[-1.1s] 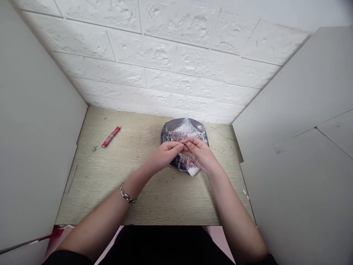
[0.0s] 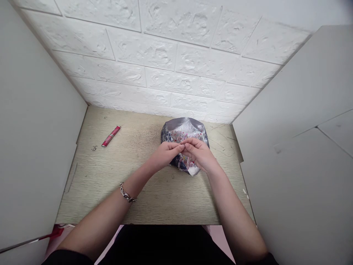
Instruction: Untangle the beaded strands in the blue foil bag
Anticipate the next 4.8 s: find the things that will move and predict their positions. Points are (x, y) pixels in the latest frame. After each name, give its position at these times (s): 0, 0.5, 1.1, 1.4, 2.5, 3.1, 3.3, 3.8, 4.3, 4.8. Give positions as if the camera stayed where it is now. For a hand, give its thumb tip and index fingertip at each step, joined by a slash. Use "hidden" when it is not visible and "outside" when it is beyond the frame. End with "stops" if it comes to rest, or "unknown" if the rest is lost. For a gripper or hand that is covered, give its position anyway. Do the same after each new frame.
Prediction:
clear beaded strand: (183, 153) (182, 153) (183, 152) (183, 150) (185, 156) (189, 157) (190, 156) (191, 157) stops
left hand: (185, 146)/(186, 155) (184, 143)/(176, 155) (183, 142)/(184, 151) (179, 144)/(181, 149) (187, 149)/(184, 154) (190, 152)/(190, 158) (189, 153)/(192, 154) (189, 155)/(193, 153) (185, 145)/(189, 160) (187, 154)/(191, 162)
right hand: (184, 144)/(183, 144) (181, 146)/(181, 145) (191, 140)/(190, 141) (220, 130)/(220, 132) (183, 155)/(185, 160) (217, 131)/(207, 133) (223, 128)/(213, 129) (226, 127)/(216, 125) (204, 135)/(196, 138) (197, 142)/(197, 139)

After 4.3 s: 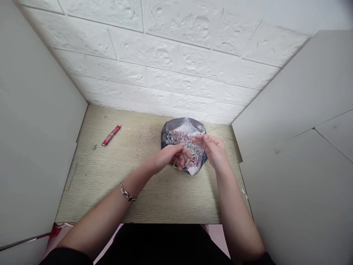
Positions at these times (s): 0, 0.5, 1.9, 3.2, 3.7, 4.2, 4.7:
clear beaded strand: (189, 158) (189, 159) (182, 160) (186, 156) (186, 154) (186, 159) (185, 154)
left hand: (185, 144)/(189, 159) (187, 154)/(191, 162) (183, 143)/(185, 146) (199, 136)/(194, 144) (192, 129)/(187, 132) (201, 142)/(195, 148) (197, 128)/(196, 136)
right hand: (204, 135)/(197, 138) (197, 142)/(197, 138) (186, 175)/(186, 173) (207, 143)/(209, 135) (210, 145)/(204, 139) (208, 150)/(203, 150) (205, 148)/(202, 151)

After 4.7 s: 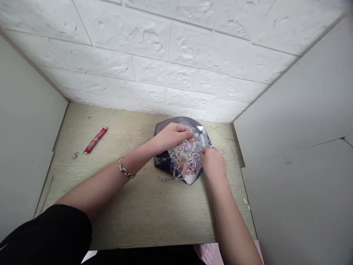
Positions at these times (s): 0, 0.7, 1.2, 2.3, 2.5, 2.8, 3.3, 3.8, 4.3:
left hand: (195, 134)/(193, 142) (195, 143)/(190, 151) (195, 145)/(189, 154) (198, 144)/(193, 153) (198, 144)/(191, 154) (198, 145)/(191, 154) stops
right hand: (204, 152)/(201, 155) (203, 141)/(199, 140) (201, 141)/(200, 141) (203, 142)/(201, 140) (203, 141)/(201, 140) (202, 141)/(201, 141) (202, 142)/(201, 141) (198, 143)/(199, 142) (198, 146)/(196, 144)

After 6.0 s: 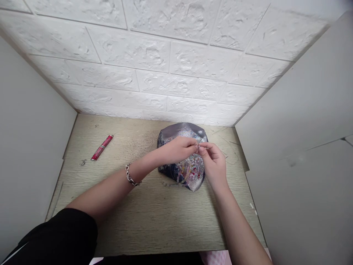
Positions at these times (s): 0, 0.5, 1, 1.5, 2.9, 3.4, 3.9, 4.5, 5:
clear beaded strand: (187, 172) (187, 172) (187, 171) (187, 171) (188, 171) (188, 168) (185, 163) (186, 168) (185, 169)
left hand: (199, 147)/(190, 153) (198, 147)/(189, 153) (201, 146)/(191, 153) (200, 147)/(191, 154) (199, 138)/(198, 147) (195, 135)/(195, 141) (187, 116)/(190, 123) (202, 144)/(203, 150) (195, 145)/(195, 149)

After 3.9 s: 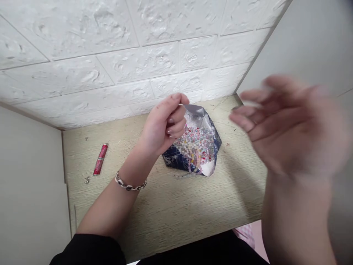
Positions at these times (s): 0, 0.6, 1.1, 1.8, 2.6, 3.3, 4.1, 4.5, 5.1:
left hand: (178, 97)/(183, 105) (205, 125)/(207, 132) (197, 129)/(198, 134) (198, 129)/(198, 133) (198, 129)/(200, 133) (197, 128)/(199, 133) (197, 129)/(198, 134) (196, 128)/(197, 134) (192, 121)/(186, 130)
right hand: (264, 100)/(234, 102) (216, 130)/(208, 125) (222, 150)/(212, 152) (215, 162)/(203, 167) (215, 141)/(207, 147) (220, 142)/(208, 139) (211, 144)/(208, 148) (201, 140)/(197, 143) (200, 128)/(193, 121)

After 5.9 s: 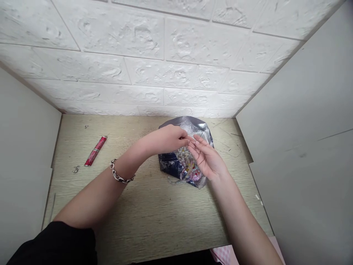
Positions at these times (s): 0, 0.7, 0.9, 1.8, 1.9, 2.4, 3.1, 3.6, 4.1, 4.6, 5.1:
left hand: (190, 141)/(183, 148) (189, 141)/(180, 147) (191, 141)/(180, 147) (191, 143)/(181, 150) (191, 145)/(183, 152) (192, 145)/(183, 152) (191, 146)/(184, 154) (194, 143)/(187, 151) (197, 141)/(186, 149) (191, 142)/(183, 150) (194, 146)/(188, 155)

